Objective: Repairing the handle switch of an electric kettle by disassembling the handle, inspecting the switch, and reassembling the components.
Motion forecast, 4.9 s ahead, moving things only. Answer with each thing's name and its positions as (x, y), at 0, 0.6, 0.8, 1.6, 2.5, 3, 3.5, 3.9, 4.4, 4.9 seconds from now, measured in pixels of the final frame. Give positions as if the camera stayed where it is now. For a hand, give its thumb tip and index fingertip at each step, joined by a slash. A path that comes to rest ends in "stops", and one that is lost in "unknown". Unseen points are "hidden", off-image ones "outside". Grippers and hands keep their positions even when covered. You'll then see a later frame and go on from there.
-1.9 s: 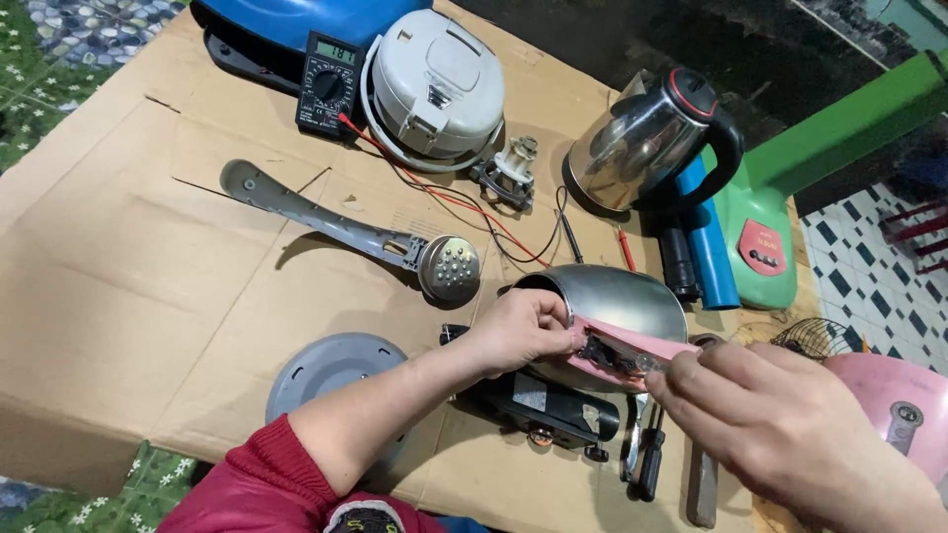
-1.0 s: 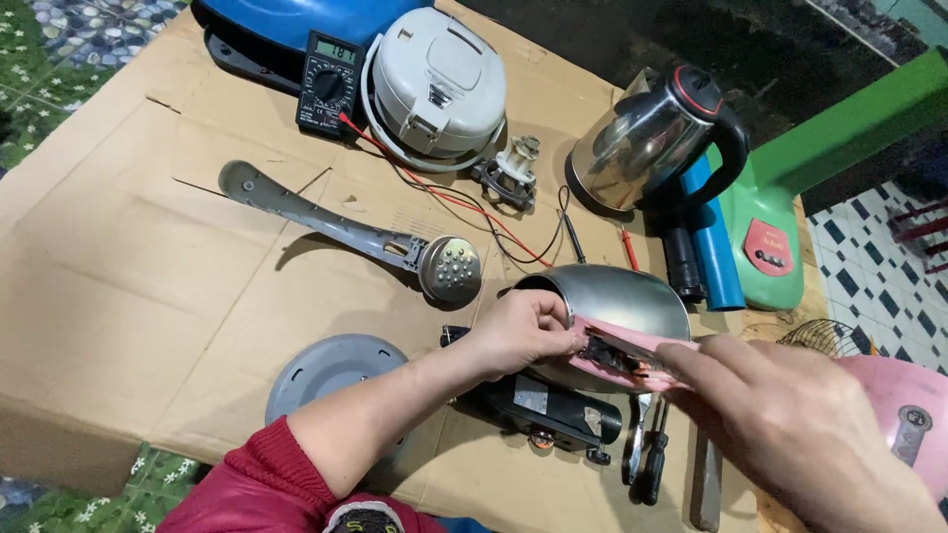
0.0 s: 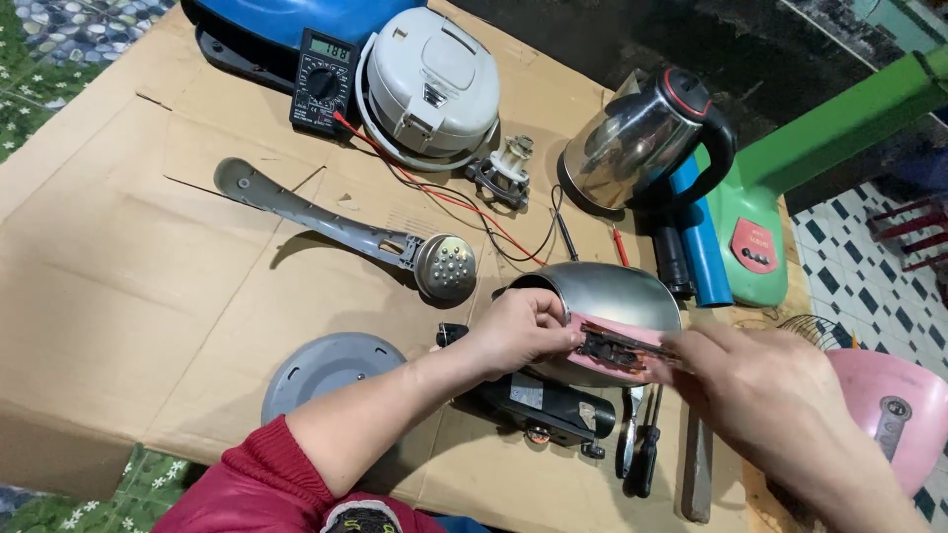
steel kettle with pink handle: (603, 317) (604, 317) (604, 319) (599, 320) (636, 353) (636, 324) (630, 314) (630, 309) (638, 306) (673, 293)
clear-handled screwdriver: (649, 348) (637, 345) (636, 347) (674, 355) (741, 400) (730, 384) (675, 390) (670, 375) (696, 365) (738, 340)
left hand: (575, 338)/(560, 337) (575, 341)/(560, 340) (576, 344)/(564, 342) (587, 371)/(598, 341) (683, 356)/(666, 339) (675, 323)/(666, 316) (683, 312)/(671, 305) (699, 283)/(681, 283) (704, 279)/(689, 278) (698, 230)/(689, 230)
right hand: (669, 364)/(693, 358) (682, 371)/(666, 346) (682, 381)/(662, 345) (712, 379)/(698, 355) (739, 408)/(748, 399) (728, 401)/(729, 383) (674, 410)/(680, 387) (649, 370)/(670, 350) (651, 361)/(682, 340) (710, 353)/(735, 313)

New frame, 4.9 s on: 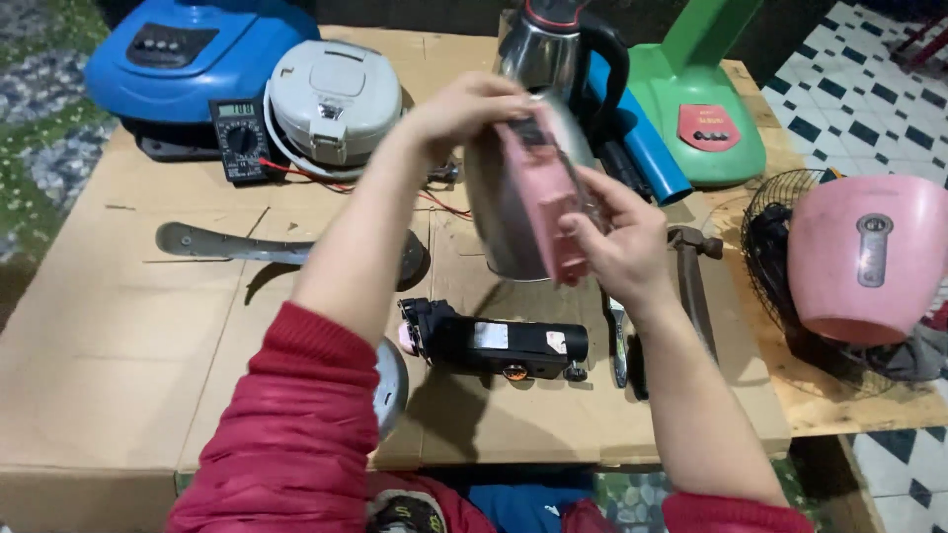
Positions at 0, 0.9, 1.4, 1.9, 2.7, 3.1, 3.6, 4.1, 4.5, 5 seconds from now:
steel kettle with pink handle: (530, 190) (501, 197) (515, 189) (526, 175) (497, 220) (520, 224) stops
clear-handled screwdriver: (592, 207) (588, 262) (614, 240) (616, 237) (578, 267) (584, 278) (602, 277) stops
left hand: (529, 123)/(533, 128) (433, 125)/(442, 121) (481, 106)/(485, 106) (525, 88)/(526, 99) (519, 204)/(517, 191) (543, 224)/(537, 205) (553, 227)/(544, 216) (559, 290)/(537, 234) stops
right hand: (572, 228)/(583, 184) (582, 284)/(571, 253) (591, 242)/(594, 233) (592, 242)/(604, 227) (560, 304)/(571, 274) (585, 292)/(596, 257) (606, 295)/(605, 268) (604, 303)/(598, 275) (611, 298)/(600, 271) (611, 298)/(602, 269)

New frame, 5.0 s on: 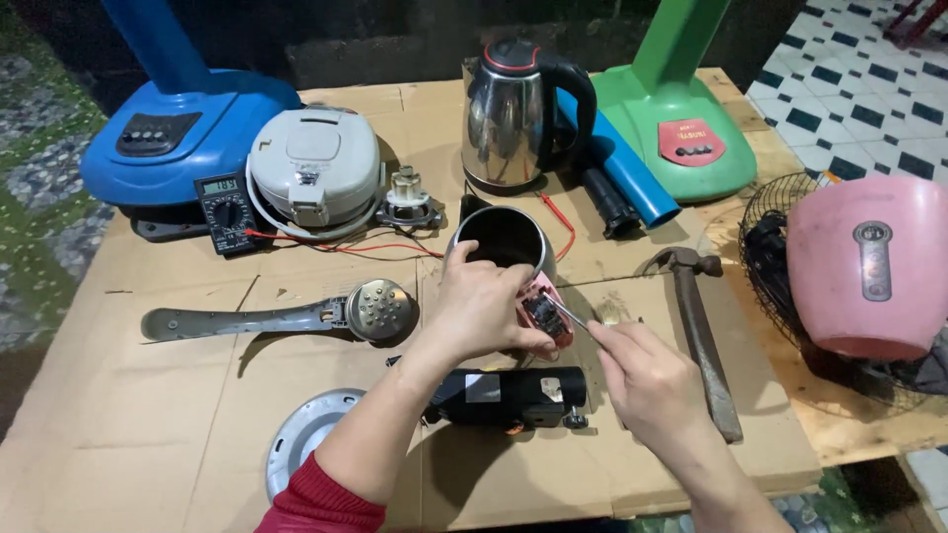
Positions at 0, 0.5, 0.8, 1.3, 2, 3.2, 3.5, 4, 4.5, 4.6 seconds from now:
steel kettle with pink handle: (508, 281) (510, 279) (505, 278) (496, 276) (485, 269) stops
clear-handled screwdriver: (587, 327) (574, 323) (594, 330) (589, 324) (618, 327) (581, 332) stops
left hand: (550, 346)/(521, 286) (549, 342)/(520, 285) (550, 348)/(523, 272) (538, 341)/(504, 279) (523, 330)/(494, 271) (526, 335)/(489, 279) (520, 328)/(491, 272) stops
right hand: (606, 350)/(591, 322) (605, 355)/(589, 317) (602, 351)/(586, 319) (604, 348)/(601, 335) (618, 342)/(642, 330) (588, 352)/(601, 341) (574, 352)/(583, 344) (591, 351)/(598, 349) (583, 351)/(588, 349) (583, 350)/(588, 348)

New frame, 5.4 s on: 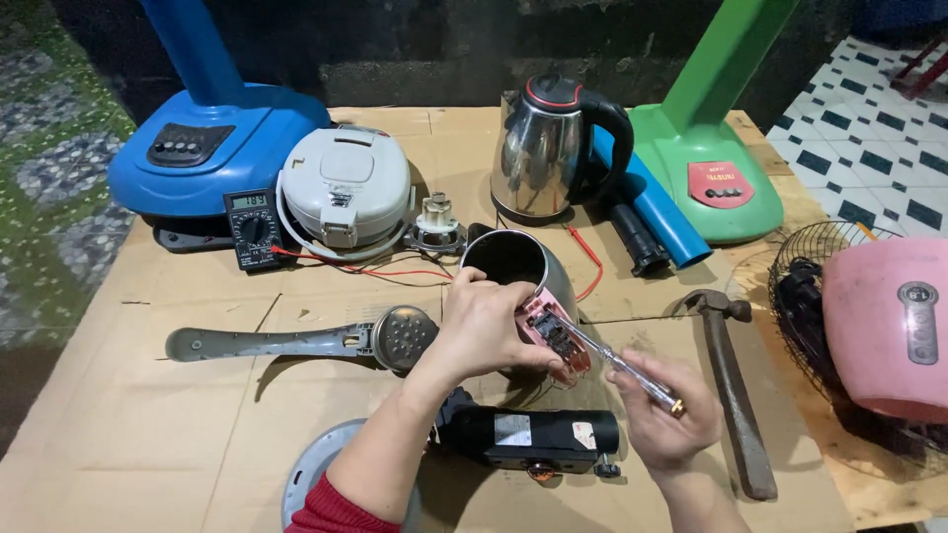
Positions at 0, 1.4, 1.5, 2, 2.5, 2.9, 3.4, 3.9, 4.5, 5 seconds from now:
clear-handled screwdriver: (625, 369) (608, 365) (609, 364) (609, 357) (611, 354) (612, 354) (618, 357) (608, 355) (615, 360) (609, 354)
right hand: (616, 375)/(641, 360) (620, 386)/(620, 362) (623, 395)/(612, 375) (621, 387)/(617, 369) (625, 385)/(619, 368) (622, 379)/(625, 361) (625, 380)/(627, 351) (636, 387)/(618, 352) (628, 366)/(627, 350) (622, 366)/(621, 349)

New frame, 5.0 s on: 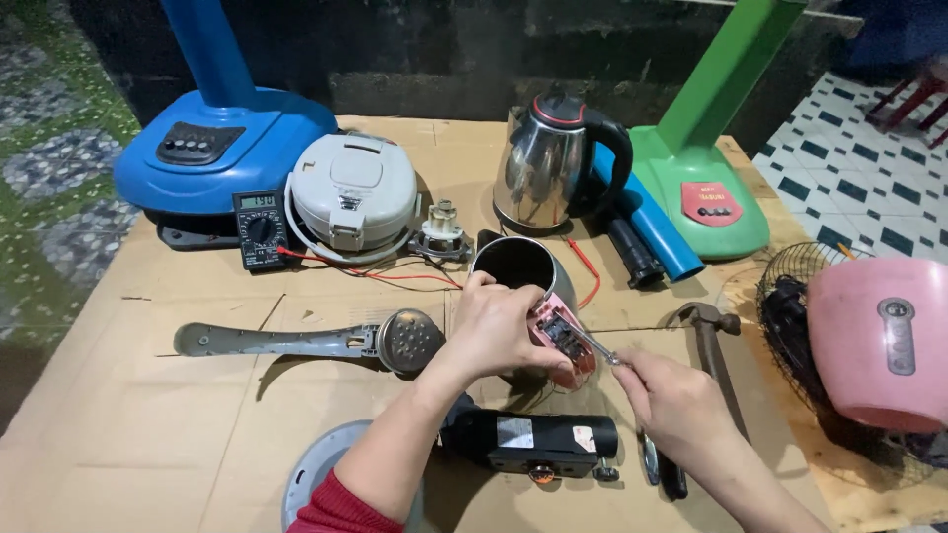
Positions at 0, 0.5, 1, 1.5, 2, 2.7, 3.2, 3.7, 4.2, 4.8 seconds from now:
right hand: (624, 369)/(623, 352) (615, 365)/(609, 348) (619, 381)/(609, 341) (668, 354)/(669, 347) (637, 383)/(627, 362) (630, 379)/(627, 350) (622, 365)/(627, 349) (623, 367)/(617, 353) (623, 365)/(629, 350) (637, 399)/(622, 369)

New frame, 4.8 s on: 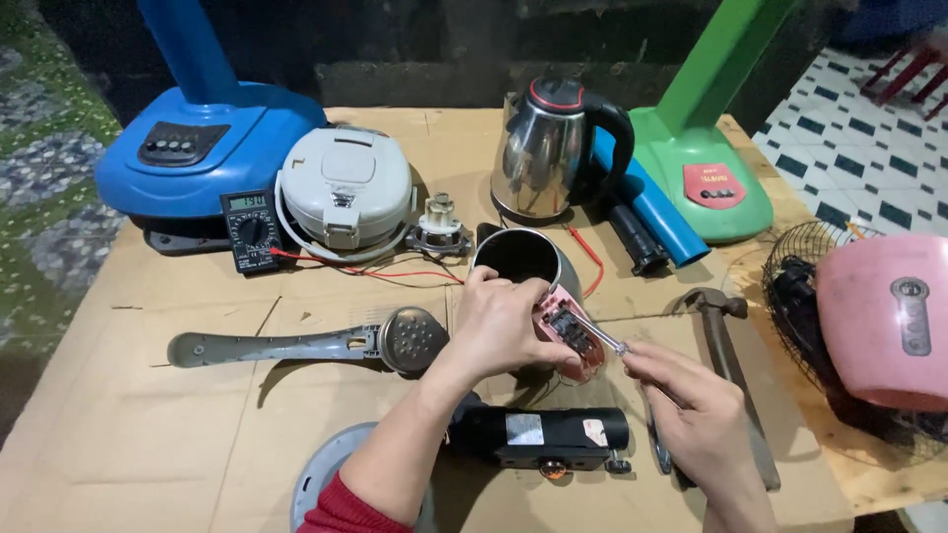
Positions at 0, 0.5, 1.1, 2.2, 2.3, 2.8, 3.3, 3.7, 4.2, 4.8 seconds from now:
clear-handled screwdriver: (622, 351) (613, 351) (618, 346) (632, 352) (624, 355) (628, 323) (624, 327) (614, 319) (602, 310) (604, 318)
left hand: (574, 360)/(544, 305) (587, 368)/(547, 315) (590, 375)/(552, 308) (606, 362)/(563, 303) (600, 363)/(561, 299) (598, 363)/(558, 298) (588, 360)/(553, 298) (581, 352)/(538, 294) (566, 347)/(526, 293) (569, 344)/(528, 304)
right hand: (647, 390)/(630, 359) (650, 381)/(631, 334) (632, 362)/(619, 341) (638, 367)/(620, 347) (637, 358)/(617, 342) (659, 335)/(637, 326) (647, 337)/(636, 324) (627, 330)/(623, 316) (621, 319)/(613, 312) (629, 346)/(616, 310)

